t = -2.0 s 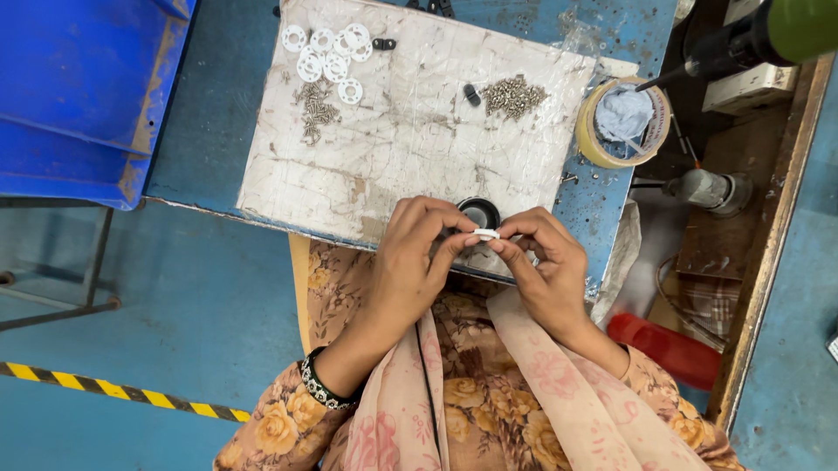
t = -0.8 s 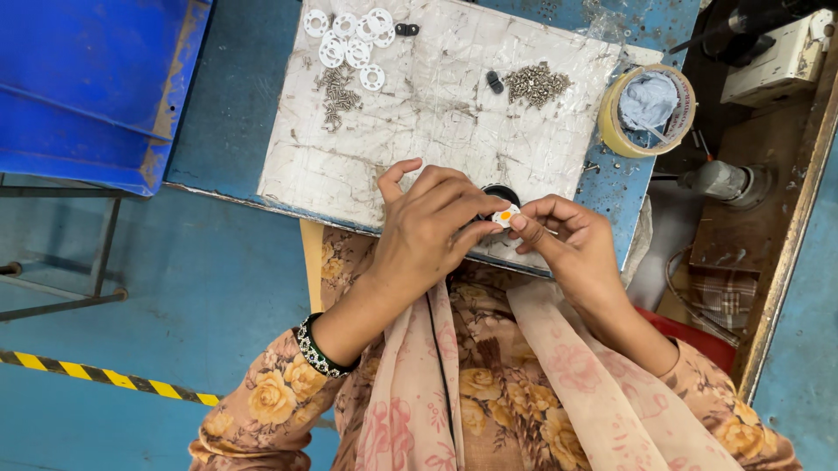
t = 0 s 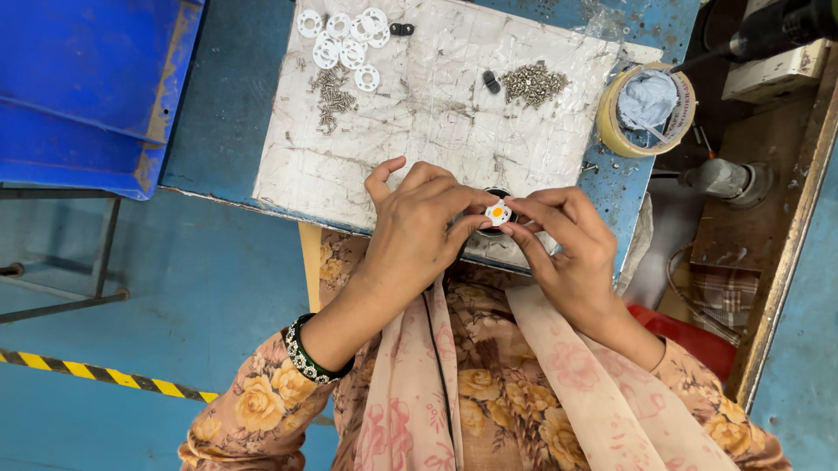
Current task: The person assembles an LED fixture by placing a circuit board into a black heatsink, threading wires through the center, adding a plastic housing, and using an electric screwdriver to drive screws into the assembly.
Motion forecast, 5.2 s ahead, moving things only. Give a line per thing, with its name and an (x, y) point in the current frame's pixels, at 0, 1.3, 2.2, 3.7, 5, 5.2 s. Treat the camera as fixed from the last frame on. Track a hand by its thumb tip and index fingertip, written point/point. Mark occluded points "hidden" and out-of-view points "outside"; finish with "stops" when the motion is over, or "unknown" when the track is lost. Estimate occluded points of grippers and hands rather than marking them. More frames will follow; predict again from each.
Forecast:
black round heatsink with cable: (495, 211) (498, 217) (495, 230) hidden (497, 251) (497, 253)
left hand: (484, 220)/(490, 202) (478, 210)/(473, 210) (487, 208)/(489, 203) (480, 262)/(478, 252) (472, 267)/(473, 258) (470, 268)/(472, 259)
right hand: (509, 226)/(512, 198) (501, 249)/(500, 228) (453, 296)/(438, 281) (455, 269)/(461, 255) stops

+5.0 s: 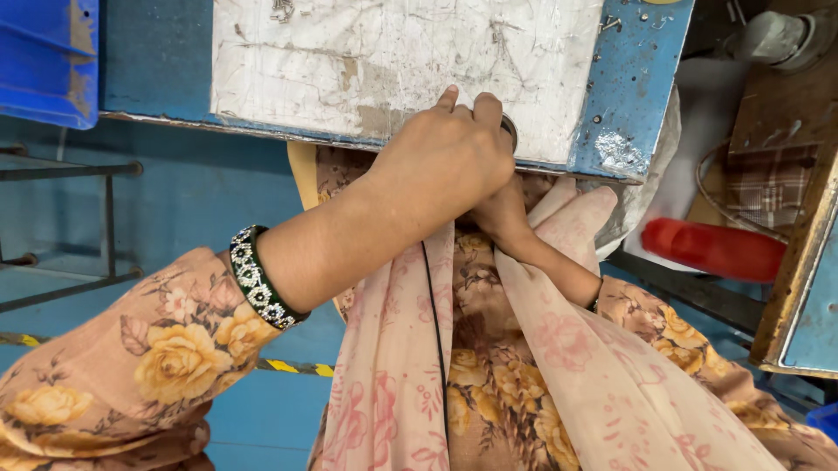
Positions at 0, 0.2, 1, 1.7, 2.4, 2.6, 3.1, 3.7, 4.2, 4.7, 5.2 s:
black round heatsink with cable: (504, 133) (505, 137) (499, 139) (516, 134) hidden hidden hidden hidden hidden hidden (519, 149)
left hand: (475, 159)/(475, 148) (472, 161)/(474, 149) (466, 155)/(470, 149) (480, 151)/(486, 143) (482, 144)/(479, 137) (486, 144)/(484, 134) (491, 152)/(484, 142) (495, 157)/(492, 142) (499, 170)/(490, 152) (494, 170)/(492, 165) (488, 164)/(489, 151)
right hand: (461, 178)/(465, 169) (463, 177)/(464, 171) (562, 194)/(535, 183) (521, 186)/(539, 153) (514, 172)/(518, 149) (516, 174)/(519, 153) (518, 173)/(542, 145) (456, 196)/(455, 177) (455, 183)/(457, 162) (463, 218)/(458, 191) (495, 187)/(525, 131)

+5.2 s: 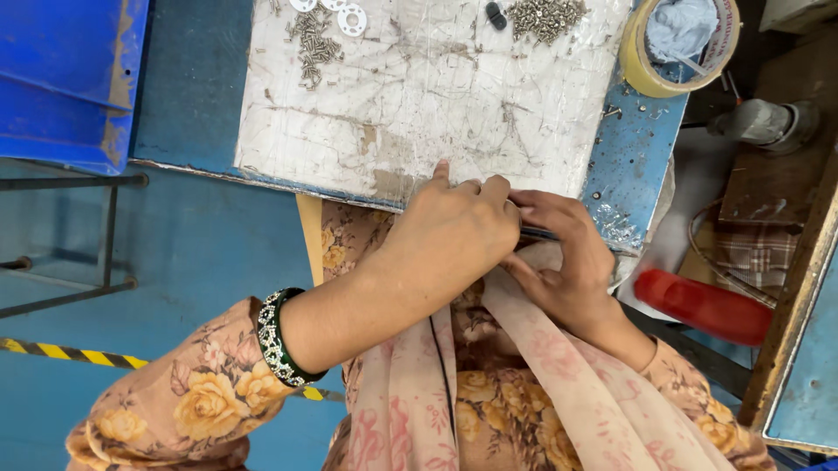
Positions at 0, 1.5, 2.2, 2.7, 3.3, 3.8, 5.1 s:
black round heatsink with cable: (516, 220) hidden (490, 225) (487, 230) (485, 228) (487, 230) (484, 235)
left hand: (487, 232)/(489, 219) (481, 228)/(476, 217) (460, 254)/(476, 246) (450, 252)/(477, 245) (448, 248)/(466, 239) (448, 243)/(470, 240) (447, 247)/(461, 244)

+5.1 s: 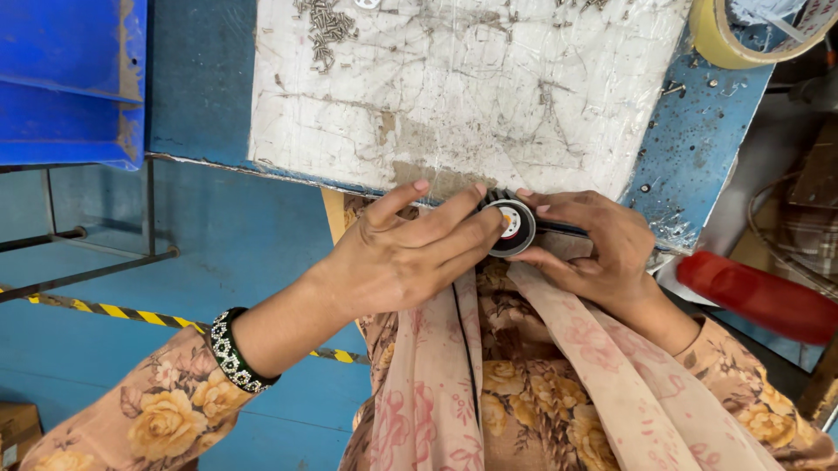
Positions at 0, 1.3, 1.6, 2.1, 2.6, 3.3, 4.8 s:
left hand: (465, 241)/(480, 237) (460, 234)/(493, 228) (464, 246)/(494, 237) (478, 243)/(493, 246) (472, 241)/(495, 236) (478, 249)/(493, 243) (552, 187)/(572, 176)
right hand: (514, 247)/(549, 209) (510, 249)/(546, 208) (509, 250)/(543, 206) (528, 241)/(536, 191) (524, 245)/(539, 187) (514, 266)/(513, 217) (533, 169)/(533, 124)

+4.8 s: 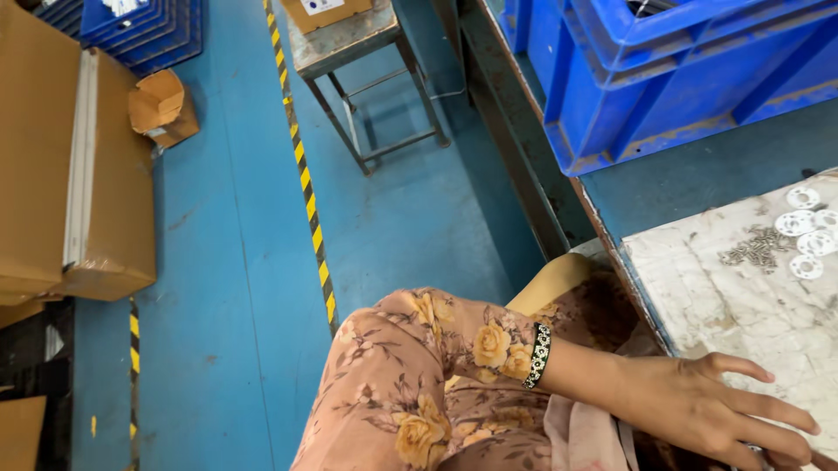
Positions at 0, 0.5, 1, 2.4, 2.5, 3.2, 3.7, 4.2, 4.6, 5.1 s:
white round LED board with orange center: hidden hidden hidden (751, 406) (748, 406) (750, 409) (746, 411) (766, 409) (803, 409) (775, 392)
black round heatsink with cable: hidden hidden hidden (750, 413) (747, 412) (752, 413) (747, 415) (771, 413) (792, 417) (777, 395)
left hand: (747, 463)/outside (750, 403)/(763, 397) (762, 408)/(770, 403) (738, 406)/(739, 414) (737, 407)/(735, 416) (721, 389)/(733, 395) (727, 403)/(710, 409) (737, 394)/(739, 406) (767, 406)/(774, 408) (758, 394)/(757, 395)

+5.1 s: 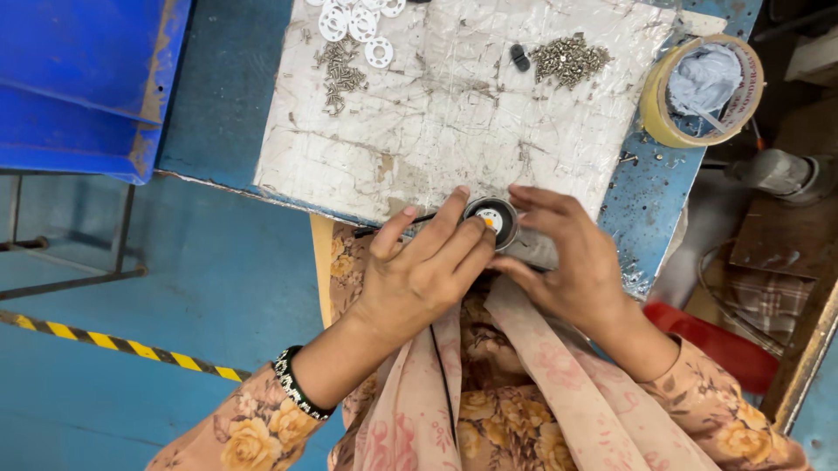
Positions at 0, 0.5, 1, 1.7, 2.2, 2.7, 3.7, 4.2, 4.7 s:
left hand: (480, 239)/(482, 236) (482, 251)/(485, 242) (478, 243)/(483, 236) (471, 255)/(480, 247) (474, 253)/(478, 249) (475, 240)/(484, 235) (476, 233)/(485, 233) (478, 241)/(483, 238) (476, 245)/(481, 240)
right hand: (492, 258)/(522, 210) (503, 253)/(516, 224) (504, 253)/(499, 190) (502, 248)/(494, 192) (503, 255)/(508, 218) (515, 249)/(507, 214) (506, 248)/(484, 188) (515, 238)/(518, 165) (572, 118)/(575, 102)

